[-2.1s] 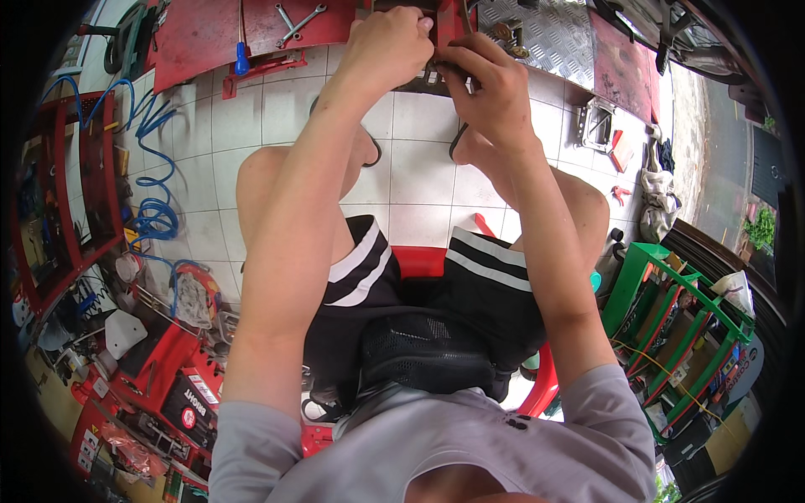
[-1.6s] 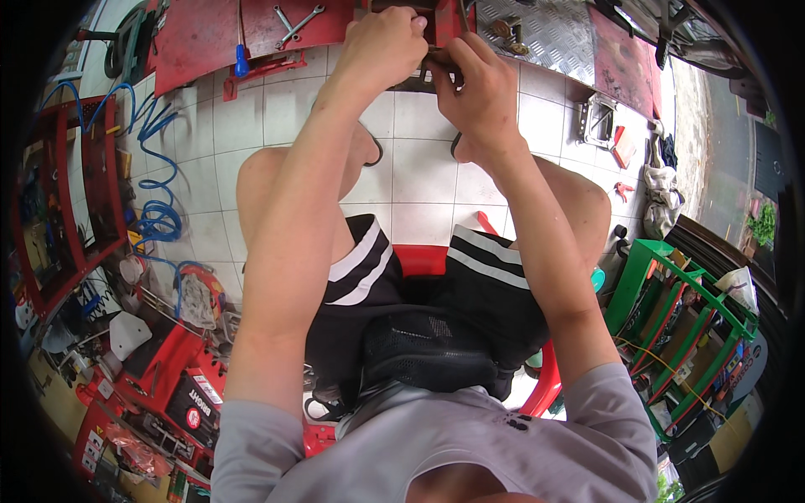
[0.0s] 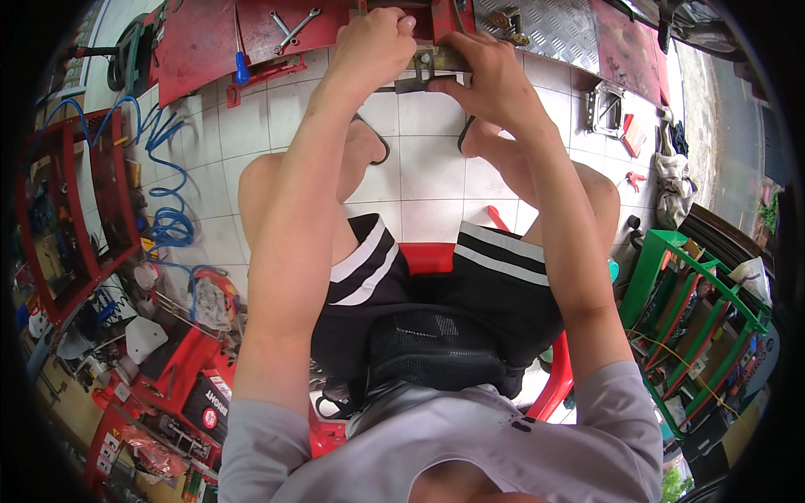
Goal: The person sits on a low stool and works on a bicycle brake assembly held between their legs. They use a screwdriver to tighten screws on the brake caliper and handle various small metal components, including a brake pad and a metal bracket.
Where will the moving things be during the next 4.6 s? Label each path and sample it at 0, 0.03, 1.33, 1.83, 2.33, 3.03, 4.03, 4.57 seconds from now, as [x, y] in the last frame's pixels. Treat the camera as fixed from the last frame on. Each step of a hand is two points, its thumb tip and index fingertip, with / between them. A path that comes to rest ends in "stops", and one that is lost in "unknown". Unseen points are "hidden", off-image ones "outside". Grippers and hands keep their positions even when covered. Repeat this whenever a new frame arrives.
metal brake caliper bracket with pad: [428, 65] [427, 66] [426, 77] [420, 76] [420, 78] [412, 83] [424, 88] [426, 87]
left hand: [406, 19]/[398, 21] [406, 20]/[398, 22] [408, 62]/[413, 56] [407, 56]/[413, 49] [409, 65]/[413, 61] [406, 73]/[408, 70] [408, 85]/[416, 81] [413, 83]/[418, 77]
right hand: [436, 84]/[443, 51] [436, 84]/[443, 54] [429, 83]/[437, 63] [427, 82]/[437, 61] [430, 81]/[440, 63] [419, 91]/[432, 71] [429, 99]/[436, 83] [430, 99]/[436, 80]

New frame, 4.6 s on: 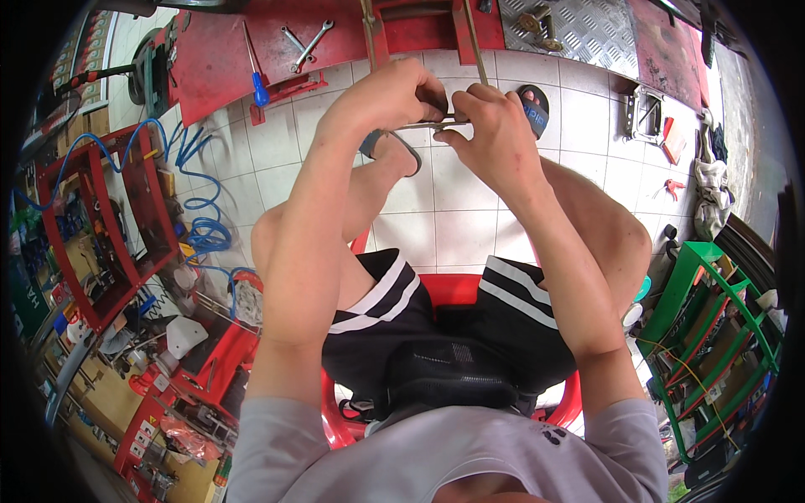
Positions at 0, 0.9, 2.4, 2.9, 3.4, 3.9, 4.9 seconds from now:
left hand: [432, 116]/[438, 105] [431, 114]/[431, 109] [430, 113]/[435, 106] [431, 112]/[435, 107] [436, 98]/[443, 88] [446, 89]/[447, 78] [434, 110]/[437, 102]

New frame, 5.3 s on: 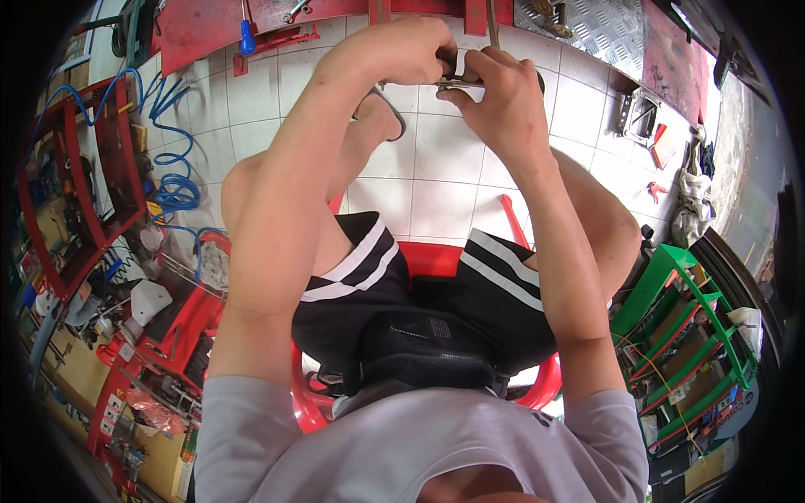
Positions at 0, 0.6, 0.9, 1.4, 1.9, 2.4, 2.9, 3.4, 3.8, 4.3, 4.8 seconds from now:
left hand: [436, 68]/[442, 64] [411, 87]/[420, 80] [412, 88]/[420, 86] [418, 93]/[433, 68] [436, 117]/[445, 70] [443, 91]/[445, 52] [438, 77]/[436, 49] [442, 86]/[448, 51] [440, 81]/[444, 42] [442, 73]/[440, 50] [434, 92]/[428, 64]
right hand: [451, 92]/[465, 75] [464, 90]/[470, 80] [474, 84]/[471, 77] [509, 73]/[503, 36] [485, 99]/[476, 61] [485, 100]/[478, 68] [483, 101]/[478, 71] [487, 103]/[478, 70] [486, 103]/[479, 70] [484, 102]/[479, 70] [481, 99]/[480, 69]

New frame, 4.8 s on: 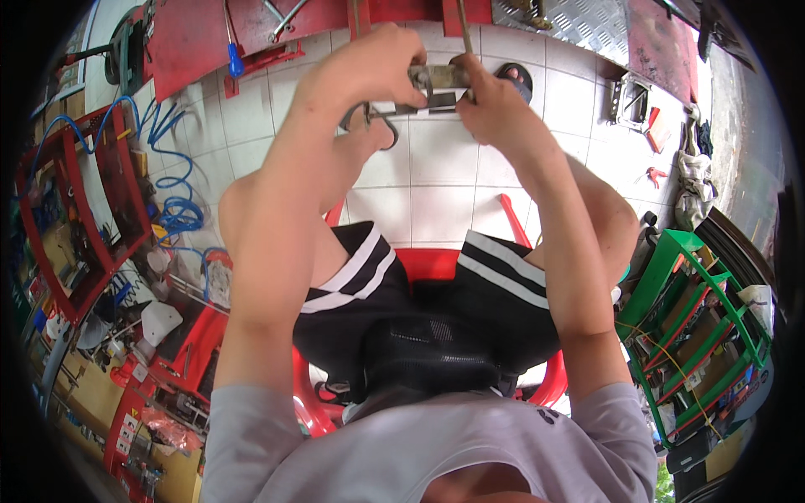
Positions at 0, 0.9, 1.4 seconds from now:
left hand: [413, 100]/[405, 73] [421, 83]/[425, 71] [430, 7]/outside
right hand: [461, 100]/[458, 71] [536, 75]/[526, 54] [555, 39]/[555, 24]

